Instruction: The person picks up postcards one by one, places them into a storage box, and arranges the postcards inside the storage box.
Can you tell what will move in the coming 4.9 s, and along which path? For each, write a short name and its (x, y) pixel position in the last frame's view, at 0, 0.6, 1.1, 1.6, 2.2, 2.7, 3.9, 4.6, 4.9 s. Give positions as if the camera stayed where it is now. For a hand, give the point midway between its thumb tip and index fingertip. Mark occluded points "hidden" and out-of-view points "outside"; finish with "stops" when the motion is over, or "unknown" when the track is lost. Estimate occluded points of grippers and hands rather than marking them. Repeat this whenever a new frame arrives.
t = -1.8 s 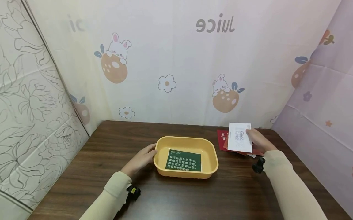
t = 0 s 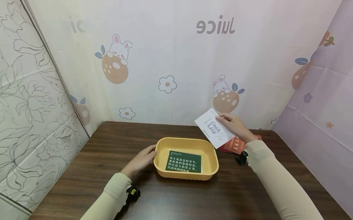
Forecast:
white Good Luck postcard: (215, 128) (201, 133) (192, 140) (188, 149) (185, 155) (184, 160) (184, 162) stops
right hand: (221, 119) (205, 124) (194, 132) (188, 141) (185, 148) (185, 155) (188, 159) stops

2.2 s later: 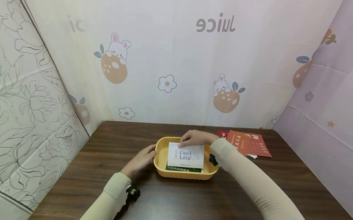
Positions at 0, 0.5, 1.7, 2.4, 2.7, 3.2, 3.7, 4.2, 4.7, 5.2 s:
white Good Luck postcard: (185, 155) (185, 160) (184, 162) stops
right hand: (185, 148) (185, 154) (188, 159) (188, 161) (189, 161) (192, 154) (200, 145) (208, 142) (218, 140) (233, 139)

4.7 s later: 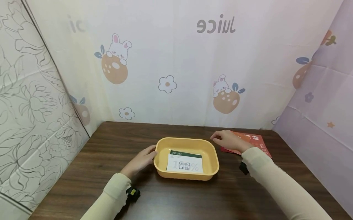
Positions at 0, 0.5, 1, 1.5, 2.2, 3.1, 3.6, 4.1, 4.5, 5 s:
orange postcard with white lettering: (240, 136) (240, 136) (240, 136) (236, 144) (237, 143) (238, 141) (239, 138) (239, 135) (238, 134) (235, 132)
right hand: (218, 140) (233, 140) (245, 144) (247, 142) (248, 145) (251, 142) unknown

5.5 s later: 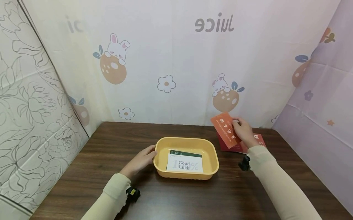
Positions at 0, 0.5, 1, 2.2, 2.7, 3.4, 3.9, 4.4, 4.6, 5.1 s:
orange postcard with white lettering: (227, 130) (219, 130) (209, 134) (194, 146) (190, 152) (188, 157) (187, 158) (186, 159) stops
right hand: (239, 119) (229, 118) (218, 121) (199, 136) (192, 142) (191, 147) (189, 152) (189, 155) stops

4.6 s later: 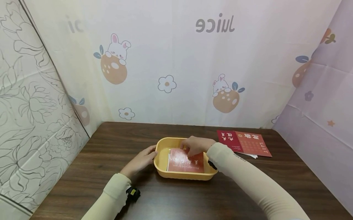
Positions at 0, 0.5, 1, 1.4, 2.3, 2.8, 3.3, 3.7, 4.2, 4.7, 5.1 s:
right hand: (190, 156) (190, 157) (191, 158) (192, 159) (192, 152) (202, 141) (214, 136) (227, 137) (236, 139) (239, 142) (240, 145)

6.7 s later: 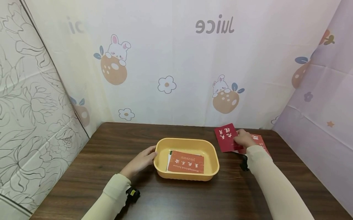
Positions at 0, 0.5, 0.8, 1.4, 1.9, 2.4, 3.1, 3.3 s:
dark red postcard with white calligraphy: (228, 138) (225, 138) (223, 137) (222, 133) (219, 132) (212, 133) (201, 141) (197, 145)
right hand: (241, 138) (237, 133) (237, 129) (235, 124) (231, 123) (223, 123) (207, 131) (202, 135)

